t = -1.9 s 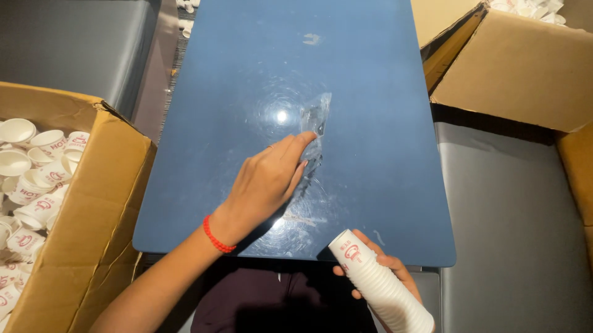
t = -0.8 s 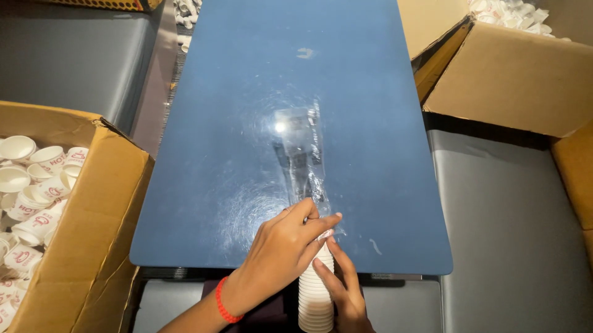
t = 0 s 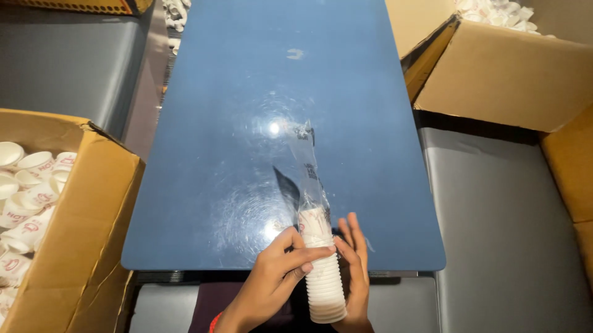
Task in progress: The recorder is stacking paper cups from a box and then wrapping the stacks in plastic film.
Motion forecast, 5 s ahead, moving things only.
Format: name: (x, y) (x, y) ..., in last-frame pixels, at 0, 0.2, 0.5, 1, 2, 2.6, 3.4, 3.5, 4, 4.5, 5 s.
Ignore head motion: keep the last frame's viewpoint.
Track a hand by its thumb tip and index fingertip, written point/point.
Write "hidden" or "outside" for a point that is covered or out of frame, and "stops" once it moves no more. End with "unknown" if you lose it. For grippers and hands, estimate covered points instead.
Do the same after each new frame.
tall stack of white paper cups: (322, 265) (319, 261) (324, 248) (334, 217) (325, 221) (309, 247) (300, 218) (298, 212) (299, 208) (308, 199) (317, 224)
clear plastic sleeve: (309, 185) (318, 184) (315, 193) (332, 213) (325, 219) (319, 246) (304, 213) (301, 207) (299, 208) (308, 198) (317, 224)
left hand: (311, 266)/(329, 250) (307, 256)/(319, 232) (309, 268)/(316, 241) (333, 295)/(341, 275) (182, 299)/(185, 293) (330, 281)/(326, 226) (328, 242)/(307, 218) (321, 229)/(299, 191) (321, 225)/(308, 195) (315, 225)/(328, 179) (305, 247)/(319, 210)
right hand: (315, 270)/(334, 237) (318, 269)/(339, 240) (324, 264)/(351, 249) (334, 245)/(375, 239) (344, 245)/(357, 241) (333, 243)/(338, 234) (315, 253)/(338, 219) (307, 236)/(323, 221) (314, 230)/(320, 227) (318, 220)/(315, 205) (330, 241)/(311, 236)

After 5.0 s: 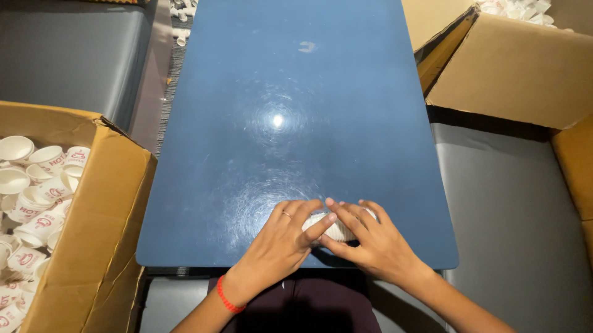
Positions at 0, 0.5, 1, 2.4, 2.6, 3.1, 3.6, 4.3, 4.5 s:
tall stack of white paper cups: (334, 225) (309, 61) outside outside outside outside outside hidden hidden
clear plastic sleeve: (334, 225) (307, 62) outside outside outside outside outside hidden hidden
handful of white paper cups: hidden hidden hidden hidden hidden (36, 263) (65, 332) (275, 202) (269, 205)
left hand: (314, 244)/(331, 209) (226, 245)/(202, 223) (16, 320)/(16, 304) (55, 269)/(43, 242) (49, 269)/(38, 244) (50, 271)/(39, 254) (177, 307)/(178, 271) (285, 225)/(278, 199) (283, 226)/(274, 201)
right hand: (340, 239)/(321, 234) (324, 95)/(312, 66) (290, 172)/(282, 148) (317, 202)/(318, 168) (330, 156)/(337, 124) (318, 232)/(315, 204) (324, 233)/(320, 210) (291, 245)/(299, 228) (291, 245)/(300, 228)

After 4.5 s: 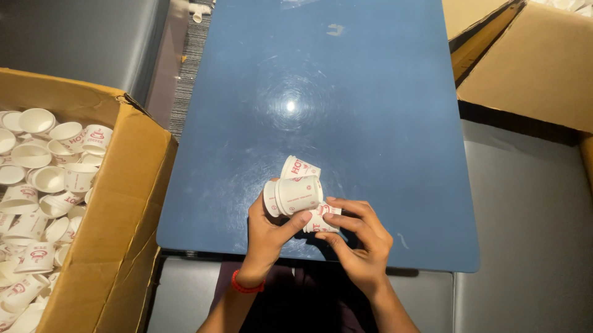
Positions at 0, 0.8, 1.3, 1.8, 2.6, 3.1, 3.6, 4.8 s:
handful of white paper cups: (296, 190) (262, 179) (284, 188) (275, 183) (268, 179) (269, 178) (269, 179) (317, 195)
white paper cup with red print: (323, 218) (344, 183) (340, 184) (340, 184) (340, 184) (340, 184) (330, 165) hidden
white paper cup with red print: hidden (295, 195) (311, 216) (376, 193) (366, 189) (343, 188) (341, 178) hidden
left hand: (309, 213)/(301, 187) (276, 196)/(263, 170) (295, 207)/(286, 182) (289, 202)/(282, 180) (282, 196)/(273, 175) (282, 196)/(273, 174) (281, 197)/(273, 172) (321, 220)/(317, 197)
right hand: (317, 233)/(328, 216) (337, 198)/(346, 192) (312, 230)/(304, 221) (362, 206)/(379, 197) (361, 203)/(361, 198) (335, 204)/(344, 197) (336, 194)/(343, 180) (329, 224)/(308, 202)

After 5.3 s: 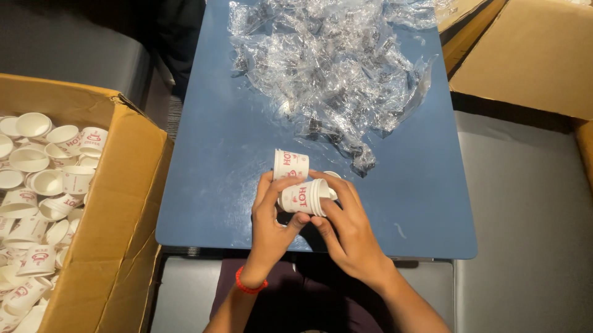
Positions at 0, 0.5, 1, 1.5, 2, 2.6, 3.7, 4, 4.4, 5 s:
handful of white paper cups: (296, 185) (272, 177) (299, 194) (273, 178) (303, 182) (274, 180) (285, 242) (281, 242) (306, 259) (308, 261)
white paper cup with red print: (316, 197) (343, 176) (328, 192) (328, 192) hidden hidden hidden hidden hidden hidden
white paper cup with red print: hidden (286, 186) (320, 212) (348, 185) (333, 192) hidden hidden hidden hidden hidden
white paper cup with red print: hidden hidden hidden (282, 189) (315, 222) (345, 196) (341, 190) hidden hidden hidden
white paper cup with red print: hidden hidden hidden hidden hidden hidden (374, 193) (345, 184) (343, 184) hidden
white paper cup with red print: hidden hidden hidden hidden hidden hidden hidden (277, 232) (343, 224) (340, 190)
left hand: (304, 215)/(296, 176) (276, 202)/(276, 176) (313, 234)/(305, 193) (271, 202)/(277, 176) (307, 236)/(310, 195) (284, 192)/(280, 179) (291, 244)/(279, 217) (277, 246)/(269, 216) (318, 262)/(298, 218) (328, 280)/(303, 232)
right hand: (312, 215)/(313, 204) (341, 196)/(344, 187) (325, 234)/(324, 223) (365, 206)/(354, 193) (327, 239)/(326, 228) (350, 216)/(349, 200) (387, 210)/(383, 201) (369, 207)/(358, 191) (370, 227)/(370, 223) (344, 257)/(345, 238)

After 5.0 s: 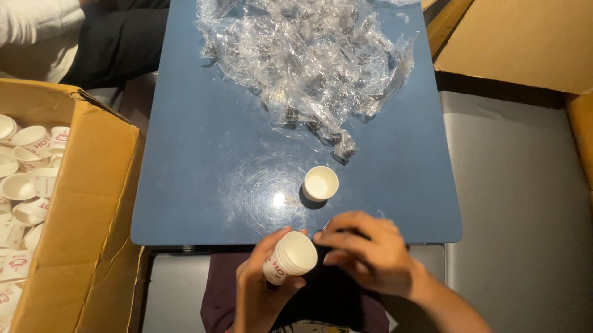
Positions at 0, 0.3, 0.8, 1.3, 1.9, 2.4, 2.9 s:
handful of white paper cups: (290, 257) (289, 264) (282, 263) (267, 252) (284, 262) (264, 256) (272, 261)
white paper cup with red print: (296, 253) (313, 253) (303, 256) (341, 170) (323, 188) hidden hidden
white paper cup with red print: hidden hidden hidden (276, 244) (303, 252) (323, 181) (320, 184)
white paper cup with red print: hidden hidden hidden hidden hidden (268, 250) (320, 228)
left hand: (311, 275)/(285, 228) (312, 277)/(299, 233) (306, 280)/(298, 239) (283, 259)/(272, 227) (306, 271)/(298, 234) (277, 256)/(261, 222) (287, 264)/(280, 236)
right hand: (324, 252)/(323, 233) (330, 280)/(328, 266) (317, 279)/(313, 275) (352, 189)/(347, 179) (316, 278)/(317, 266) (334, 203)/(329, 184) (345, 238)/(343, 231)

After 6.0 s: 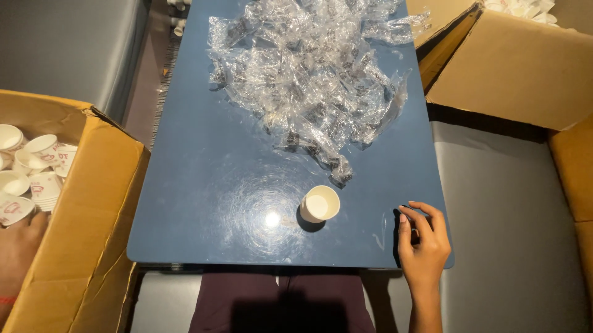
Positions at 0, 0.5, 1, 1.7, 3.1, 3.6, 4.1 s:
small bunch of white paper cups: hidden hidden hidden (247, 263) (268, 282) (272, 283) (283, 281)
white paper cup with red print: hidden hidden hidden (363, 235) (325, 205) hidden hidden
white paper cup with red print: hidden hidden hidden hidden (368, 215) (326, 205) (326, 205)
white paper cup with red print: hidden hidden hidden hidden (273, 267) (276, 270) (386, 211)
right hand: (404, 215)/(402, 208) (407, 213)/(405, 207) (321, 279)/(316, 272) (379, 244)/(381, 238) (376, 234)/(379, 231) (330, 253)/(331, 247) (385, 235)/(387, 226)

